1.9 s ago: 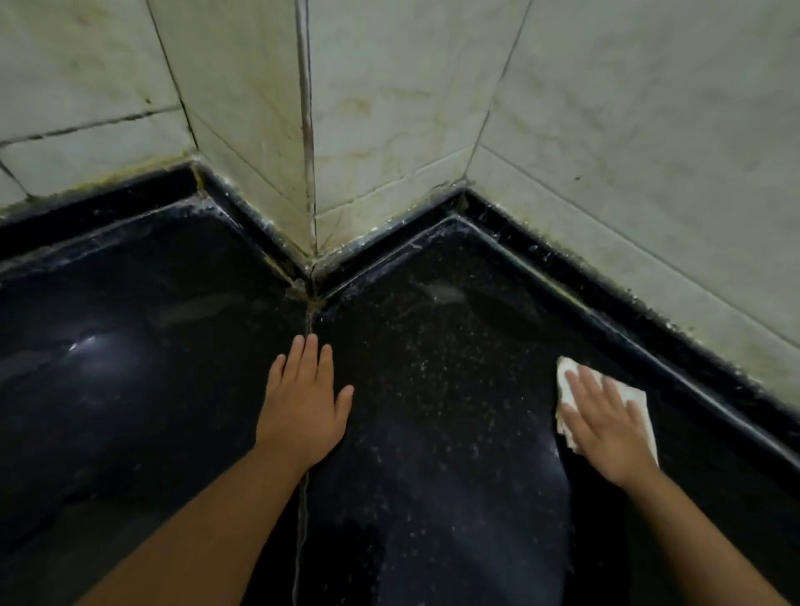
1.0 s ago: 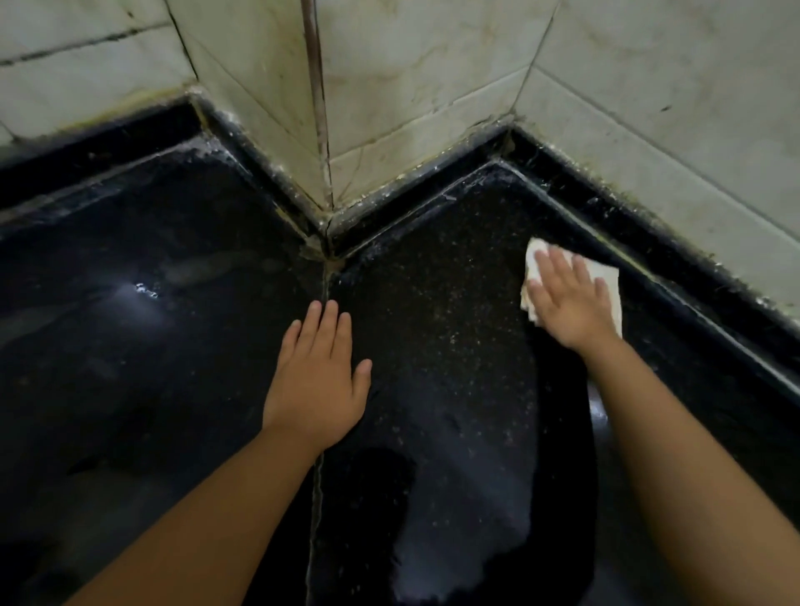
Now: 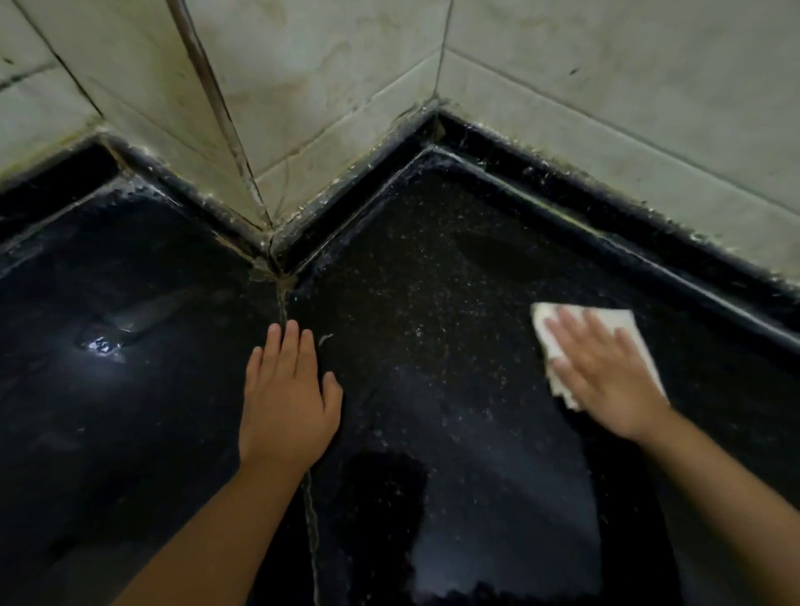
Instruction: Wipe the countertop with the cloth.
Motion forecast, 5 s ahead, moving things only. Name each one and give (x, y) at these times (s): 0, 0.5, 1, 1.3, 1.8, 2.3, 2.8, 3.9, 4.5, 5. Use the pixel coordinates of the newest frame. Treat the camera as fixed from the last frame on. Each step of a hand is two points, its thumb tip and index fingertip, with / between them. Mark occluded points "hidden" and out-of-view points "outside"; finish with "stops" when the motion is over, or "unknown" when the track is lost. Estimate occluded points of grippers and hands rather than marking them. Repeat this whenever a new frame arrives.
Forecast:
folded white cloth: (596, 356) (402, 282) (487, 375) (363, 314) outside outside outside (267, 415) (253, 419) outside
left hand: (330, 365)/(300, 320) (318, 365)/(293, 324) (274, 369)/(263, 322) (224, 458)/(213, 400) outside/(243, 571) outside outside outside outside outside
right hand: (548, 349)/(546, 302) (358, 284)/(350, 245) (441, 385)/(429, 325) (313, 327)/(306, 284) outside outside outside (202, 437)/(212, 374) (187, 444)/(194, 380) outside/(209, 601)

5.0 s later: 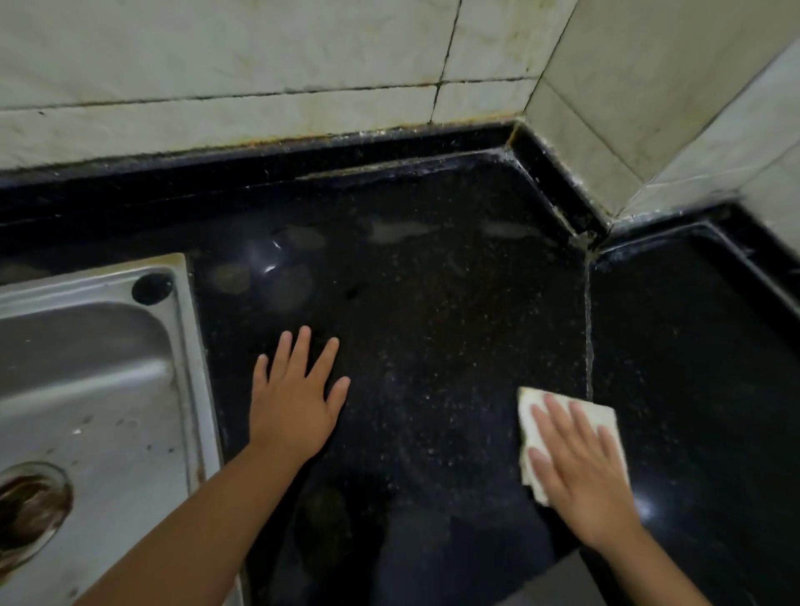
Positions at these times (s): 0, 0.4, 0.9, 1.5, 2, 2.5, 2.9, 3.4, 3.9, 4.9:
folded white cloth: (571, 447) (423, 382) (531, 326) (631, 335) (649, 390) (556, 330) (544, 239) (522, 258) (457, 204) (571, 297)
left hand: (341, 368)/(327, 324) (341, 366)/(327, 323) (343, 366)/(331, 322) (443, 297)/(431, 262) (444, 295)/(425, 264) (444, 293)/(426, 262) (445, 295)/(420, 274) (439, 295)/(410, 283) (427, 301)/(400, 291) (424, 293)/(402, 265)
right hand: (527, 436)/(535, 390) (378, 372)/(389, 332) (493, 314)/(507, 287) (595, 317)/(605, 293) (614, 380)/(597, 363) (524, 324)/(517, 321) (512, 224)/(525, 205) (489, 262)/(480, 236) (430, 204)/(422, 179) (535, 297)/(525, 268)

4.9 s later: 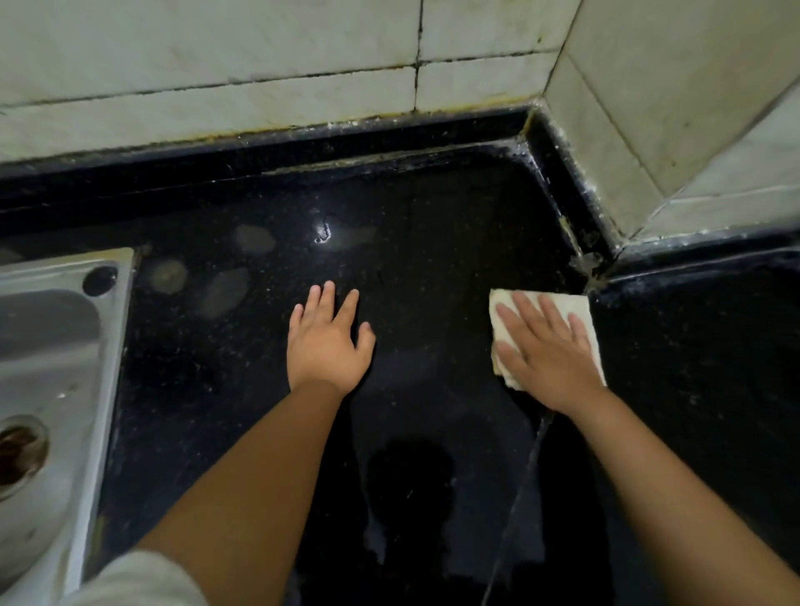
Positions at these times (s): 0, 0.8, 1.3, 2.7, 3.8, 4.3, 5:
folded white cloth: (545, 341) (360, 591) outside outside (219, 217) (356, 247) (336, 234)
left hand: (360, 315)/(346, 280) outside/(97, 532) outside outside/(33, 575) (126, 363)/(129, 358) (187, 321)/(188, 321) (251, 302)/(214, 267)
right hand: (494, 335)/(499, 295) (293, 565)/(332, 496) outside/(244, 562) outside/(310, 510) (173, 220)/(174, 196) (310, 243)/(324, 216) (297, 233)/(302, 204)

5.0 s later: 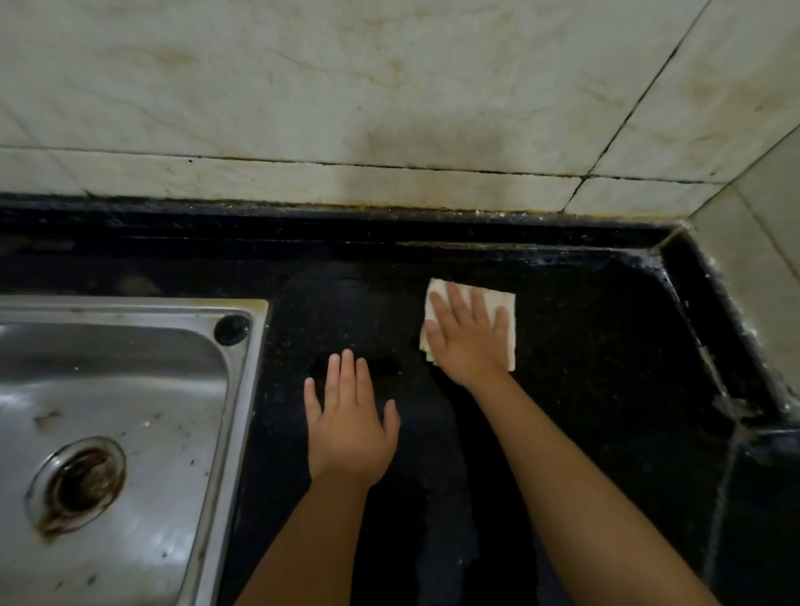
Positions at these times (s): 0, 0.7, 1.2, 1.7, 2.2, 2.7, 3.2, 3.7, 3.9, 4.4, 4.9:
folded white cloth: (469, 325) (523, 378) (555, 334) (439, 311) (552, 289) (512, 381) (326, 522) (405, 533) outside outside outside
left hand: (388, 389)/(353, 343) (430, 503)/(404, 461) (438, 490)/(407, 423) (428, 499)/(398, 458) (426, 498)/(397, 457) (432, 499)/(402, 451) outside outside outside outside outside
right hand: (432, 317)/(436, 286) (507, 387)/(509, 346) (523, 335)/(535, 302) (402, 313)/(397, 285) (516, 281)/(525, 260) (480, 385)/(466, 348) (276, 543)/(281, 482) (350, 534)/(372, 474) outside outside outside

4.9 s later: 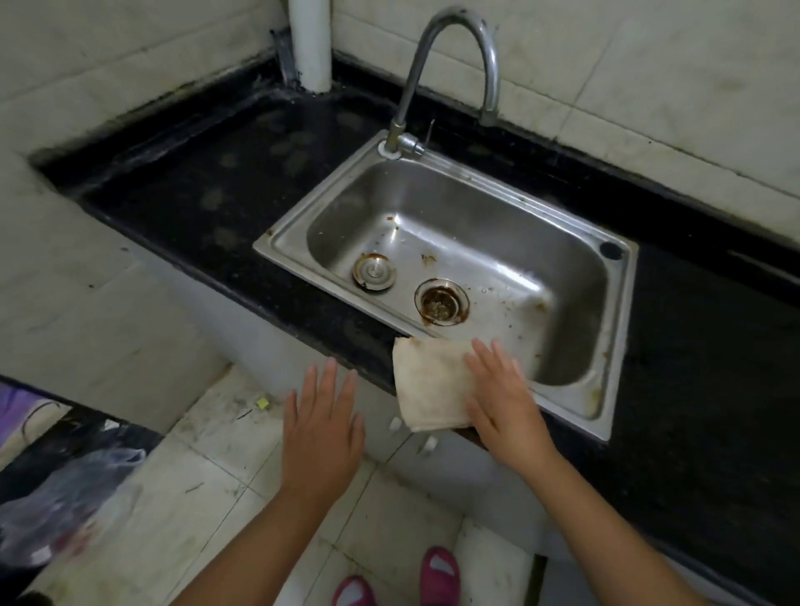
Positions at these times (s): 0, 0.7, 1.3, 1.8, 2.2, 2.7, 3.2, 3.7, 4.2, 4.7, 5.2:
folded white cloth: (440, 382) (384, 348) (336, 319) (220, 256) (202, 227) (216, 252) (141, 198) (214, 217) (194, 187) (194, 164) (193, 180)
left hand: (354, 398)/(346, 376) (423, 350)/(369, 322) (372, 324)/(322, 289) (253, 261)/(229, 230) (235, 237)/(217, 199) (253, 258)/(238, 221) (174, 206)/(154, 175) (238, 224)/(245, 191) (150, 190)/(141, 174) (151, 199)/(156, 223) (149, 195)/(144, 208)
right hand: (450, 393)/(456, 348) (533, 418)/(537, 401) (451, 371)/(459, 344) (350, 318)/(373, 321) (345, 312)/(372, 307) (343, 311)/(371, 306) (258, 256)/(283, 248) (257, 259)/(290, 259) (152, 184)/(198, 190) (163, 175)/(180, 172) (164, 190)/(166, 193)

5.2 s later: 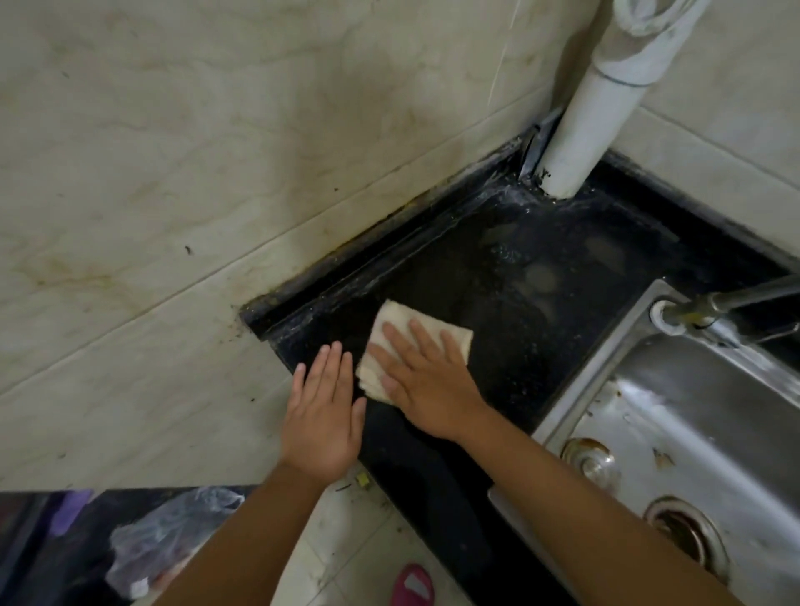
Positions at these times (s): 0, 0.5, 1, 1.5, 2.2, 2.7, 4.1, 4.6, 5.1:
folded white cloth: (415, 354) (427, 310) (409, 303) (501, 327) (572, 304) (510, 298) (532, 279) (538, 236) (643, 248)
left hand: (362, 378)/(341, 363) (360, 385)/(336, 364) (333, 389)/(299, 388) (324, 405)/(295, 394) (432, 343)/(407, 299) (441, 348)/(409, 300) (439, 346)/(406, 302) (441, 348)/(407, 303) (487, 311)/(460, 272)
right hand: (380, 369)/(370, 347) (394, 318)/(386, 284) (375, 309)/(369, 275) (464, 336)/(459, 303) (547, 305)/(564, 279) (478, 303)/(474, 278) (507, 283)/(508, 259) (508, 239)/(518, 216) (616, 243)/(638, 231)

